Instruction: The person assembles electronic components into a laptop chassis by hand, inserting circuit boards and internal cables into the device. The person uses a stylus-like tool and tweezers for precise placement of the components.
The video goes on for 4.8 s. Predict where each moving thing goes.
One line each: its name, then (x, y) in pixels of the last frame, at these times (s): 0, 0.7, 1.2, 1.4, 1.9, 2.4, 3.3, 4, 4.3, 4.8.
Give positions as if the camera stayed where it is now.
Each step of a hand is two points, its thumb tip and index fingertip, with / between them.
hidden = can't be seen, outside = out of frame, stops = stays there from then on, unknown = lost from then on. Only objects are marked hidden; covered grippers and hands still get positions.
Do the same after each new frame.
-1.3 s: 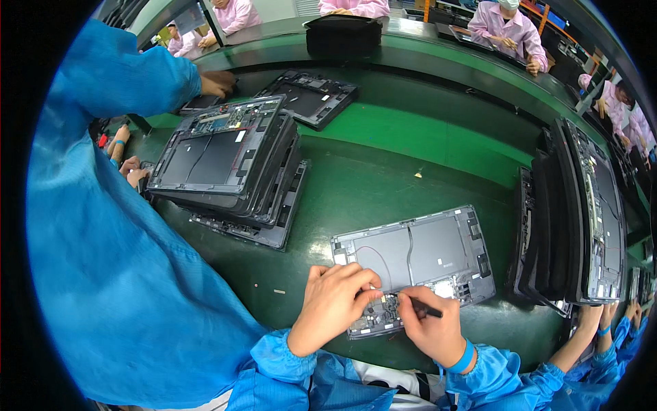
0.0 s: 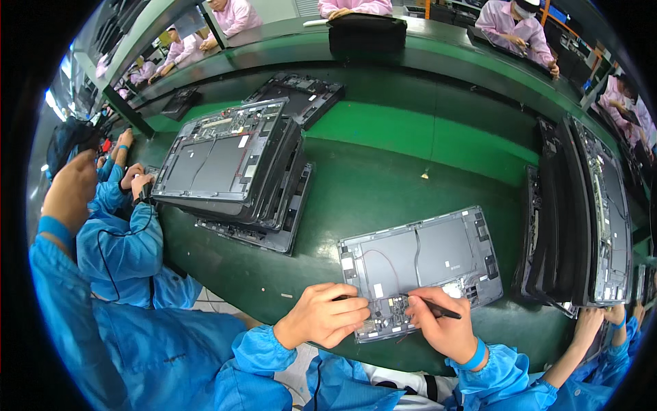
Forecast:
black stylus-like tool: (435, 307) (379, 263) (379, 269) (383, 270) (392, 236) (389, 242) (389, 245) (386, 295) (390, 306) (409, 298)
thin red and black wire: (384, 256) (361, 260) (360, 263) (363, 264) (365, 272) (366, 274) (366, 273) (367, 272) (369, 283) (373, 288)
left hand: (357, 322)/(365, 315) (344, 285)/(351, 270) (342, 281)/(351, 273) (347, 279)/(356, 267) (346, 279)/(351, 270) (346, 279)/(350, 269) (347, 275)/(350, 267) (347, 270)/(351, 265) (349, 283)/(362, 270) (355, 306)/(370, 286)
right hand: (410, 304)/(411, 297) (378, 263)/(364, 250) (372, 265)/(360, 254) (374, 265)/(365, 255) (370, 249)/(367, 243) (368, 254)/(367, 247) (371, 255)/(372, 251) (376, 287)/(375, 280) (384, 300)/(382, 297) (387, 287)/(387, 284)

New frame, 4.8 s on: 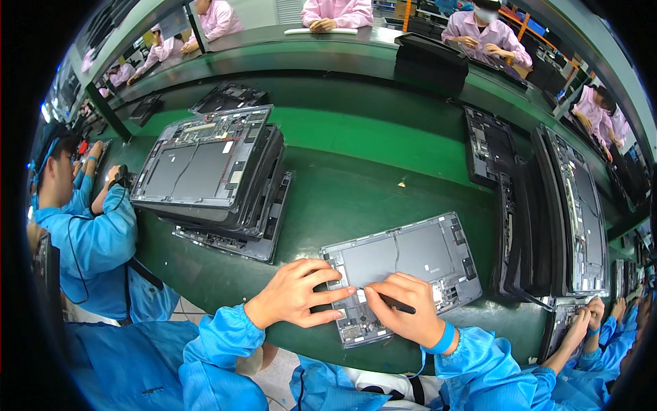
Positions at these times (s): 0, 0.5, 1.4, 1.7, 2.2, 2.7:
black stylus-like tool: (392, 302) (399, 305) (386, 319) (388, 330) (397, 321) (409, 316)
left hand: (339, 313)/(353, 292) (338, 312)/(354, 297) (341, 317)/(353, 294) (342, 316)/(354, 296) (348, 324)/(355, 304) (345, 323)/(354, 305)
right hand: (370, 292)/(371, 289) (370, 303)/(371, 302) (366, 309)/(363, 303) (368, 320)/(369, 313) (379, 313)/(377, 307) (392, 308)/(390, 303)

